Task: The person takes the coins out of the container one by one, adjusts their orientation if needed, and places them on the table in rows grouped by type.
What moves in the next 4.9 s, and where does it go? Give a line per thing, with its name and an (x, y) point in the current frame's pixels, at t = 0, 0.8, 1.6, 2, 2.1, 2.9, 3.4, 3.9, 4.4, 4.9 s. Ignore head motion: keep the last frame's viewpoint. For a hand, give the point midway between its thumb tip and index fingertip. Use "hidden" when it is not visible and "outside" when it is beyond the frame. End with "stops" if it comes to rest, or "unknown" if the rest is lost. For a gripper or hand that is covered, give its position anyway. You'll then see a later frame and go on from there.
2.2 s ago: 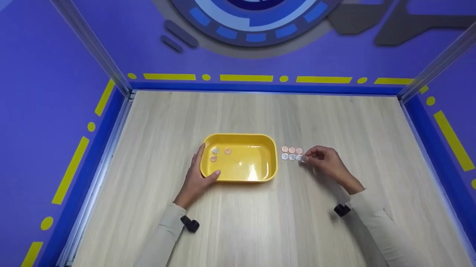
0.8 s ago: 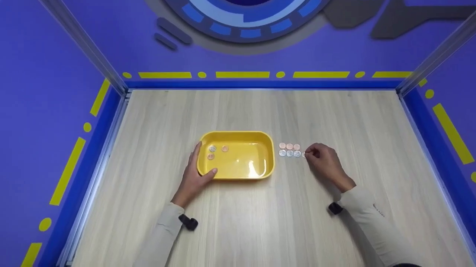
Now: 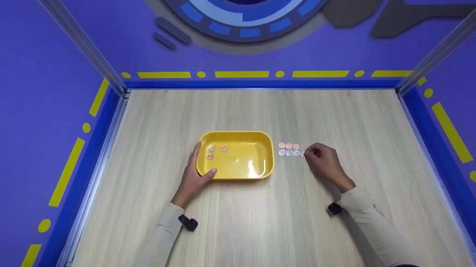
right hand: (309, 155) (303, 145) (275, 142) (260, 141) (257, 141) (239, 147) (234, 149) (228, 156) (224, 151) (223, 154)

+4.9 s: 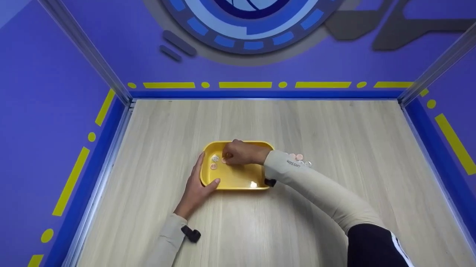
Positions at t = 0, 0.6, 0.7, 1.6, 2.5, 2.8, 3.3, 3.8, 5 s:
copper coin: (225, 161) (226, 165) (226, 166) (237, 169) (256, 174) (264, 166) (278, 164) (292, 158) (306, 157)
right hand: (226, 164) (229, 167) (229, 169) (240, 171) (260, 178) (267, 170) (280, 167) (295, 161) (309, 160)

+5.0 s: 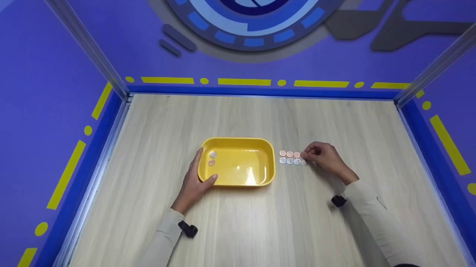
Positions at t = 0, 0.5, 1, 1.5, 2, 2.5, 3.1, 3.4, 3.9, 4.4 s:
right hand: (306, 158) (307, 157) (308, 158) (306, 158) (299, 152) (279, 148) (260, 151) (252, 154) (239, 155) (231, 158)

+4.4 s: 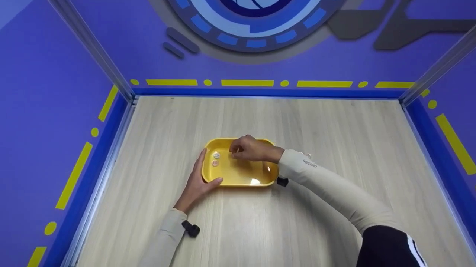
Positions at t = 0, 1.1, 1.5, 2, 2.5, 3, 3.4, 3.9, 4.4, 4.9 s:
copper coin: (215, 163) (215, 163) (215, 163) (215, 164) (217, 165) (224, 162) (237, 163) (249, 162) (260, 159) (276, 154)
right hand: (234, 158) (223, 164) (221, 165) (217, 166) (220, 166) (227, 163) (240, 164) (253, 164) (262, 163) (277, 157)

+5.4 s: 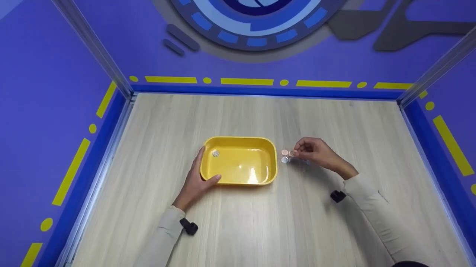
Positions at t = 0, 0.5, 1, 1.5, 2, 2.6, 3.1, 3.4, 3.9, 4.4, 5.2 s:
copper coin: (293, 153) (310, 157) stops
right hand: (296, 156) (313, 160) (316, 159) (316, 159) (314, 156) (290, 150) (273, 151) (267, 151) (258, 149) (247, 148) (233, 155)

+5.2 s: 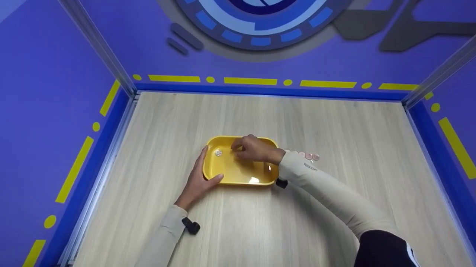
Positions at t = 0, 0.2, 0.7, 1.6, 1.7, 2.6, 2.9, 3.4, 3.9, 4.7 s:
silver coin: (219, 153) (219, 153) (219, 153) (221, 159) (220, 160) (218, 160) hidden hidden hidden (246, 161)
right hand: (236, 155) (232, 157) (227, 159) (225, 161) (224, 161) (221, 161) (223, 162) (226, 162) (236, 160) (248, 163)

